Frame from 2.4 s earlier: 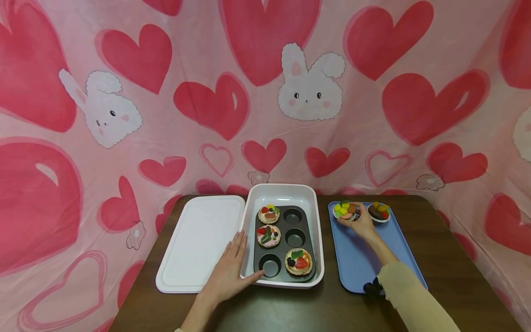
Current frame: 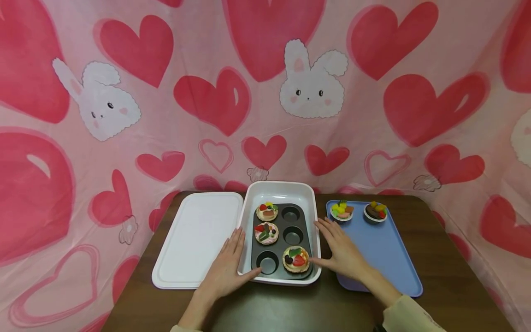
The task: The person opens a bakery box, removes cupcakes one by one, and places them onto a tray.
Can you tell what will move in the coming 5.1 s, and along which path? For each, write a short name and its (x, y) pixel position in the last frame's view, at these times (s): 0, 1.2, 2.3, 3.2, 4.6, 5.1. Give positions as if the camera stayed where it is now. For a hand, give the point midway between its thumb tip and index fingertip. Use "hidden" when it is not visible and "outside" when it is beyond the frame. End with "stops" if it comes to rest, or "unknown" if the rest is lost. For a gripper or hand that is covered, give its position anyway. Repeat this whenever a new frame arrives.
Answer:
cream cupcake with strawberry and green leaves: (296, 259) (295, 259) (295, 261) (295, 247) (319, 232) (343, 228)
right hand: (312, 243) (295, 264) (294, 265) (293, 251) (321, 233) (346, 230)

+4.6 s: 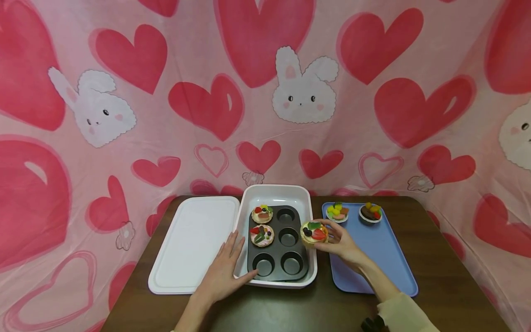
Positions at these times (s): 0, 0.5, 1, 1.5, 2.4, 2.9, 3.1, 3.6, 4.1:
cream cupcake with strawberry and green leaves: (314, 233) (337, 230) (355, 234) (366, 236) (376, 236) stops
right hand: (316, 235) (340, 231) (357, 235) (369, 237) (381, 237) (381, 239) (379, 239) (382, 241) (385, 234)

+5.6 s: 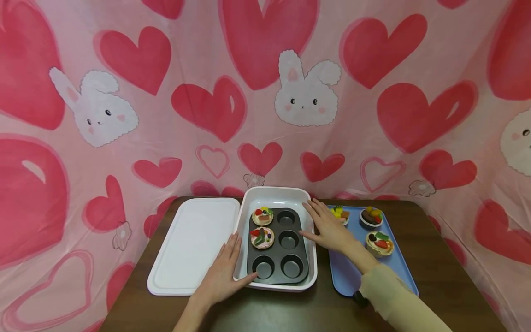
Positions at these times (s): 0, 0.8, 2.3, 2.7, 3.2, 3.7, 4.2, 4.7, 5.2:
cream cupcake with fruit and brown wafer: (262, 216) (262, 216) (260, 215) (260, 215) (260, 205) (264, 199) (265, 200) (269, 202) (283, 203)
right hand: (303, 220) (271, 215) (262, 219) (262, 220) (260, 209) (263, 201) (261, 201) (265, 201) (282, 204)

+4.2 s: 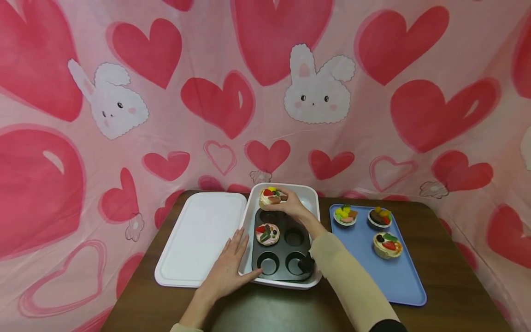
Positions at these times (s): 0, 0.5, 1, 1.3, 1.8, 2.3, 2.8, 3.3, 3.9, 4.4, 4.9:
cream cupcake with fruit and brown wafer: (272, 197) (276, 199) (290, 201) (306, 206) (335, 215) (348, 229) (351, 236) (349, 238) stops
right hand: (268, 198) (272, 199) (289, 202) (306, 206) (334, 215) (352, 229) (355, 238) (353, 240) (350, 242) (354, 242) (342, 233)

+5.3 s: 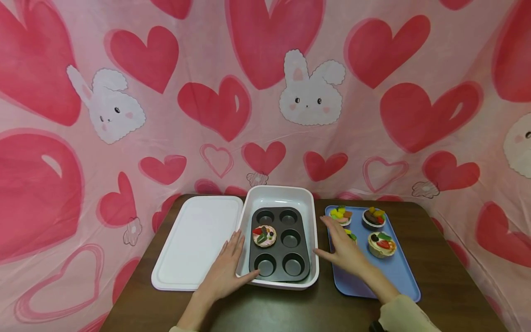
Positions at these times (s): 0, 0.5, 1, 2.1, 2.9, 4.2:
pink frosted cupcake with strawberries: (264, 236) (264, 236) (264, 236) (264, 235) (266, 230) (302, 224)
right hand: (319, 236) (292, 236) (273, 235) (260, 241) (262, 233) (299, 224)

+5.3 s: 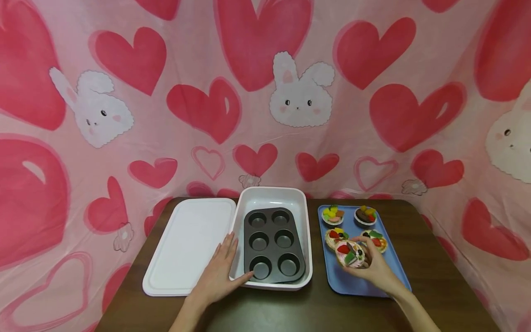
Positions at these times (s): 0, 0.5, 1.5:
pink frosted cupcake with strawberries: (351, 255) (375, 271) (384, 274)
right hand: (349, 256) (378, 274) (386, 274)

